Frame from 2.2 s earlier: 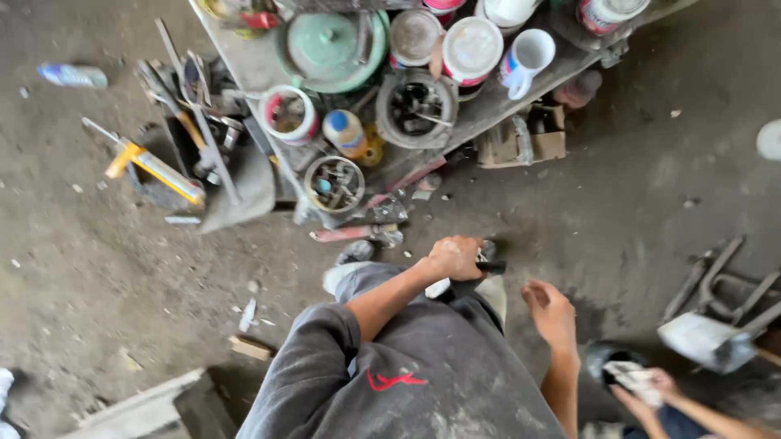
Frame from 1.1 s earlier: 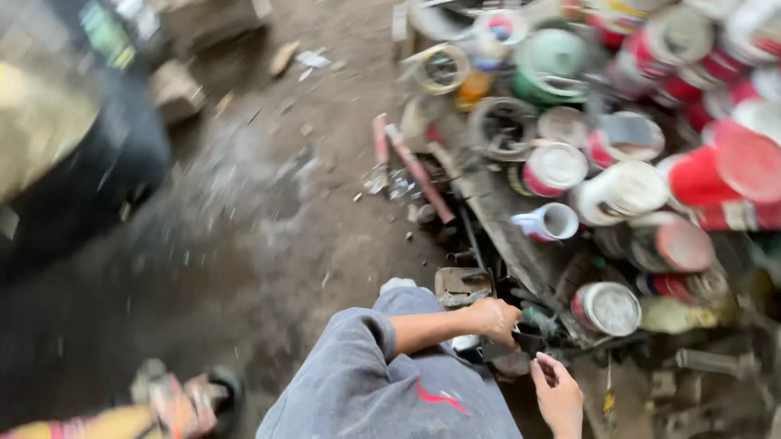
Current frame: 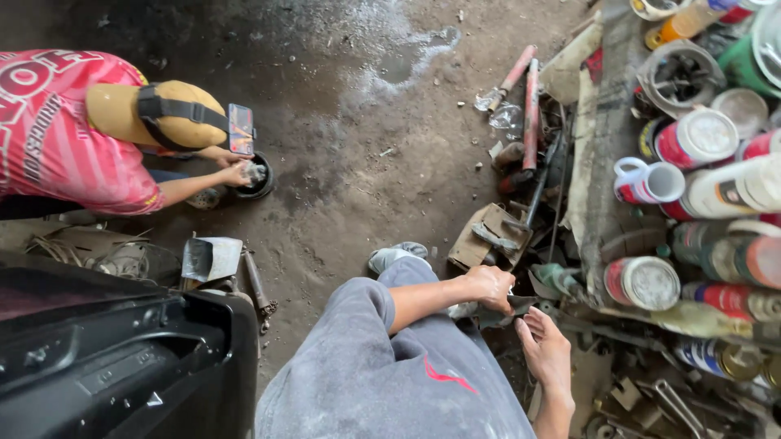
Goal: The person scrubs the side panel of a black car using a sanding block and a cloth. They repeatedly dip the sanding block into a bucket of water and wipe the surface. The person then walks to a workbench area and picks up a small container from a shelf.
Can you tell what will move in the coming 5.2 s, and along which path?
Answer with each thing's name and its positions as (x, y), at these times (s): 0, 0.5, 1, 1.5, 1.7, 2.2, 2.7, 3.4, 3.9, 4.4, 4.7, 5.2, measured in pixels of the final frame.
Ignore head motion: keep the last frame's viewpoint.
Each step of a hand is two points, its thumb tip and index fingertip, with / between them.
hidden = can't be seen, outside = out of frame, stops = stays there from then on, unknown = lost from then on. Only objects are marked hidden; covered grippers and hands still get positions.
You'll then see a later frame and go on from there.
dark sandpaper sheet with white cloth wad: (515, 305) outside outside outside outside outside outside outside outside outside outside outside
left hand: (510, 318)/(509, 289) outside/(552, 429) outside outside outside outside outside outside outside outside outside outside
right hand: (519, 326)/(532, 311) outside outside outside outside outside outside outside outside outside outside outside

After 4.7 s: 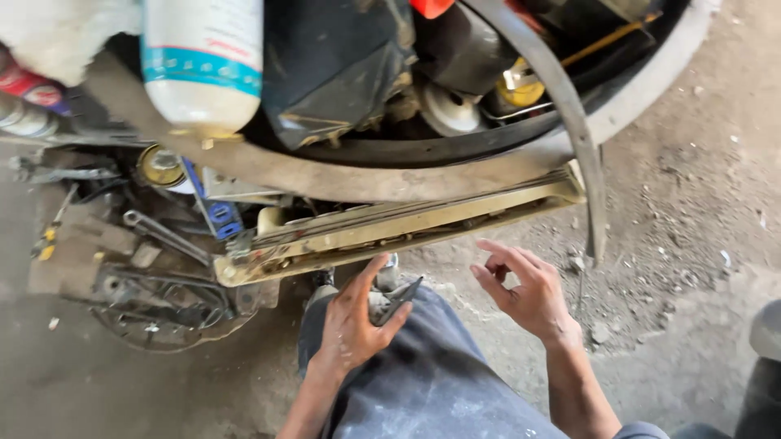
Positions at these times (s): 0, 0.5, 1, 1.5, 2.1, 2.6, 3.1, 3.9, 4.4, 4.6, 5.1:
dark sandpaper sheet with white cloth wad: (394, 301) (410, 294) (320, 298) (372, 282) (403, 276) (424, 282) (379, 339) outside outside outside outside
left hand: (408, 308)/(383, 254) (424, 297)/(390, 245) (351, 290)/(284, 270) (387, 285)/(348, 246) (419, 282)/(379, 238) (441, 284)/(399, 232) (398, 339)/(351, 304) outside outside outside outside
right hand: (476, 270)/(481, 243) (470, 267)/(474, 235) (481, 260)/(486, 222) (509, 260)/(519, 225) (448, 266)/(456, 220) (475, 255)/(482, 217) (435, 269)/(440, 242) outside outside outside outside

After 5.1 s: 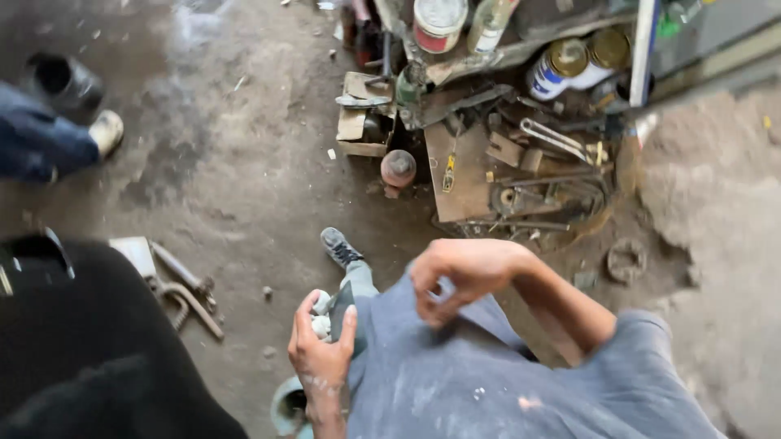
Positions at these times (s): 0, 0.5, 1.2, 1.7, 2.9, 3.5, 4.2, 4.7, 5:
dark sandpaper sheet with white cloth wad: (334, 318) (196, 109) outside outside outside outside outside outside outside
left hand: (351, 311)/(314, 294) (214, 107)/(188, 75) outside outside outside outside outside outside outside
right hand: (437, 333)/(435, 326) (304, 114)/(309, 107) outside outside outside outside outside outside outside

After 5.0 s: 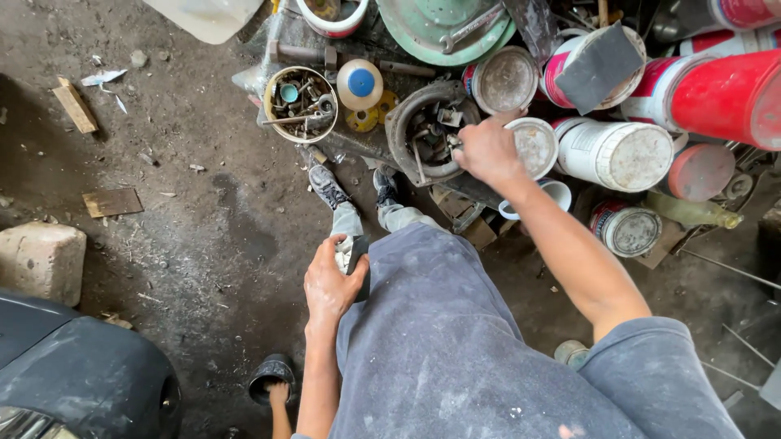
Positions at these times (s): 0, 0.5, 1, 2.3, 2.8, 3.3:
dark sandpaper sheet with white cloth wad: (353, 261) (351, 255) (337, 237) (48, 124) (52, 129) outside
small metal part: (454, 143) (437, 153) (429, 151) hidden hidden hidden
left hand: (365, 258)/(341, 237) (364, 253)/(340, 234) (348, 236)/(325, 217) (63, 121)/(42, 97) (53, 131)/(40, 114) outside
right hand: (456, 151)/(466, 143) (436, 156)/(445, 153) (427, 155)/(434, 157) unknown

